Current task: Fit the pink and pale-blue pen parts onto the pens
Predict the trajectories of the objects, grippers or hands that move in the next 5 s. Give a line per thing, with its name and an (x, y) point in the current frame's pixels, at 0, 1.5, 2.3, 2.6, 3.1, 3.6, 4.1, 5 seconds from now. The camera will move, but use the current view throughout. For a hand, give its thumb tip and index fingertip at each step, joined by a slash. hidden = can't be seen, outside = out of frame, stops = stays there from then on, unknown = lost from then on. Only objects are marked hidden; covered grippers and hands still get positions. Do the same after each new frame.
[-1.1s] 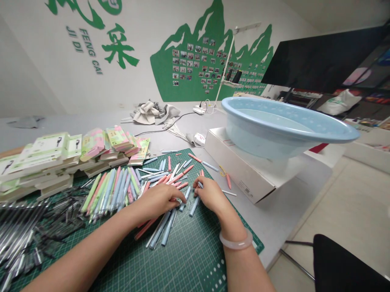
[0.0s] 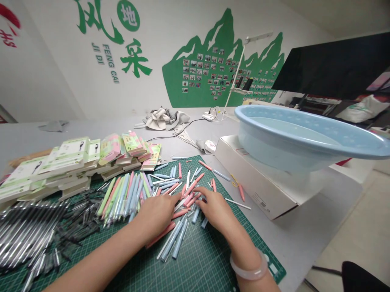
left hand: (174, 213)/(182, 196) (153, 187)/(156, 189) (160, 208)/(164, 206) (164, 211)/(166, 209) (176, 205)/(178, 206) (178, 201)/(179, 203) (178, 203)/(179, 204) (176, 181)/(180, 184)
right hand: (199, 201)/(193, 191) (198, 202)/(191, 195) (191, 208)/(183, 205) (192, 210)/(187, 214) (196, 209)/(190, 212) (197, 209)/(189, 205) (195, 205)/(189, 202) (186, 192)/(187, 193)

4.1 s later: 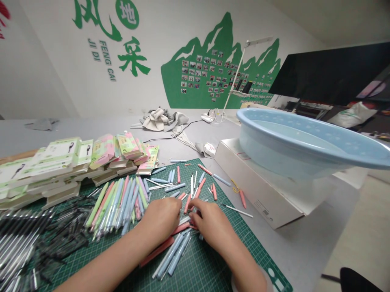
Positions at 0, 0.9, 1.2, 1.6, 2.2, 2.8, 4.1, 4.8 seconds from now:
pale-blue pen barrel: hidden (200, 204) (202, 205) (198, 207) (196, 210) (197, 215) (193, 209) (182, 225)
small pale-blue pen plunger: hidden (179, 187) (179, 189) (180, 193) (181, 198) (182, 199) hidden hidden
left hand: (176, 212)/(177, 213) (175, 189)/(179, 192) (179, 192)/(180, 186) (176, 188)/(181, 195) (181, 191)/(188, 192) (180, 192)/(190, 188) (165, 194)/(166, 196) (158, 233)/(159, 237)
right hand: (195, 215)/(189, 210) (186, 202)/(186, 201) (187, 203)/(187, 201) (184, 207)/(183, 203) (180, 208)/(181, 206) (185, 204)/(182, 204) (188, 210)/(183, 208) (181, 229)/(173, 230)

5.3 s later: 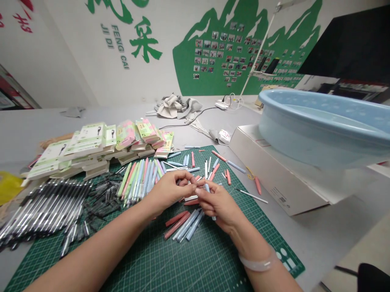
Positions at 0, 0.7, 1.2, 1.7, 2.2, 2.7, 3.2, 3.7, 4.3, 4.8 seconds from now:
pale-blue pen barrel: (210, 199) (219, 191) (214, 196) (212, 196) (212, 196) (212, 198) (212, 197) (201, 196) (216, 186) hidden
small pale-blue pen plunger: hidden (186, 172) (194, 176) (196, 179) (195, 179) (198, 177) (196, 175) (188, 178) hidden hidden
left hand: (196, 185)/(195, 186) (189, 173)/(189, 166) (195, 171)/(194, 168) (196, 173)/(196, 169) (194, 173)/(196, 170) (197, 175)/(203, 170) (198, 178)/(201, 171) (190, 174)/(186, 165) (188, 183)/(191, 182) (181, 183)/(187, 180)
right hand: (196, 188)/(195, 187) (205, 182)/(207, 182) (200, 186)/(201, 186) (200, 186)/(200, 187) (200, 185)/(200, 189) (202, 183)/(199, 186) (201, 184)/(199, 188) (188, 196)/(186, 194) (215, 186)/(206, 181) (203, 183)/(192, 177)

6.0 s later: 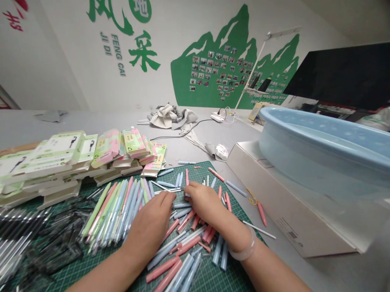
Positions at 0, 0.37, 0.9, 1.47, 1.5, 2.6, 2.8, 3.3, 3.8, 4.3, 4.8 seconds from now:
pale-blue pen barrel: hidden (207, 197) (204, 214) (203, 216) (203, 217) (197, 240) (198, 241) (200, 242) (195, 242) (190, 220) (185, 209)
small pale-blue pen plunger: hidden (178, 192) (180, 200) (179, 204) (179, 204) (179, 216) (177, 217) (175, 216) (168, 207) (167, 207) (166, 203)
left hand: (171, 206)/(177, 200) (175, 201)/(180, 197) (176, 198)/(178, 195) (177, 201)/(178, 198) (177, 201)/(178, 198) (180, 222)/(183, 211) (179, 222)/(180, 209) (175, 214)/(178, 206) (173, 213)/(172, 201) (169, 210)/(167, 200) (169, 208)/(166, 197)
right hand: (189, 197)/(186, 198) (192, 197)/(191, 196) (187, 213)/(186, 208) (186, 217)/(185, 211) (186, 217)/(185, 211) (176, 233)/(184, 227) (177, 232)/(184, 227) (180, 233)/(185, 224) (197, 213)/(187, 218) (198, 214)/(198, 201) (198, 211)/(199, 207)

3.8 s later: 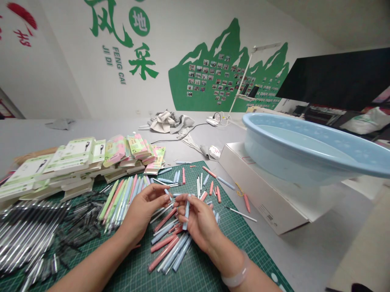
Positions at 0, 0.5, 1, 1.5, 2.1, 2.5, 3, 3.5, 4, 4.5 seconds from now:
pale-blue pen barrel: (186, 215) (183, 201) (180, 194) (177, 202) (201, 185) (211, 181) (211, 180) (212, 180) (209, 183) (207, 183)
left hand: (170, 195)/(169, 189) (167, 192)/(166, 187) (167, 190)/(165, 184) (169, 191)/(173, 187) (187, 182)/(187, 182) (198, 182)/(196, 181) (197, 185)/(193, 182) (173, 191)/(174, 191) (164, 209)/(167, 210) (177, 218)/(180, 221)
right hand: (188, 195)/(181, 199) (189, 196)/(189, 188) (189, 194)/(191, 193) (181, 203)/(181, 199) (202, 188)/(200, 179) (211, 182)/(209, 174) (213, 181)/(211, 174) (213, 182)/(211, 174) (211, 184)/(208, 176) (209, 186)/(207, 177)

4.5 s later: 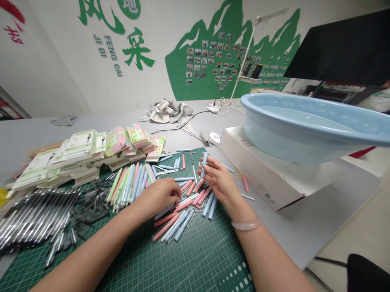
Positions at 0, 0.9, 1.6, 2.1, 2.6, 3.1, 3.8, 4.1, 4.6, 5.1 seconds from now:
pale-blue pen barrel: (204, 165) (205, 165) (205, 164) (204, 164) (204, 165) (205, 164) (203, 165) (199, 168) (192, 172) (191, 174)
thin pen refill: hidden hidden hidden hidden hidden hidden hidden (178, 150) (183, 146) (188, 153)
left hand: (177, 198)/(180, 200) (180, 207)/(186, 209) (180, 208)/(180, 209) (173, 170)/(173, 170) (172, 173)/(173, 174) (169, 167)/(171, 167) (171, 172)/(172, 174) (177, 158)/(176, 159) (188, 149)/(186, 148) (192, 160)/(191, 160)
right hand: (205, 167)/(203, 159) (205, 167)/(204, 160) (206, 166)/(204, 159) (205, 166)/(204, 159) (205, 166)/(204, 159) (205, 166)/(204, 159) (205, 166)/(203, 159) (200, 170)/(198, 163) (192, 176)/(191, 169) (192, 177)/(190, 169)

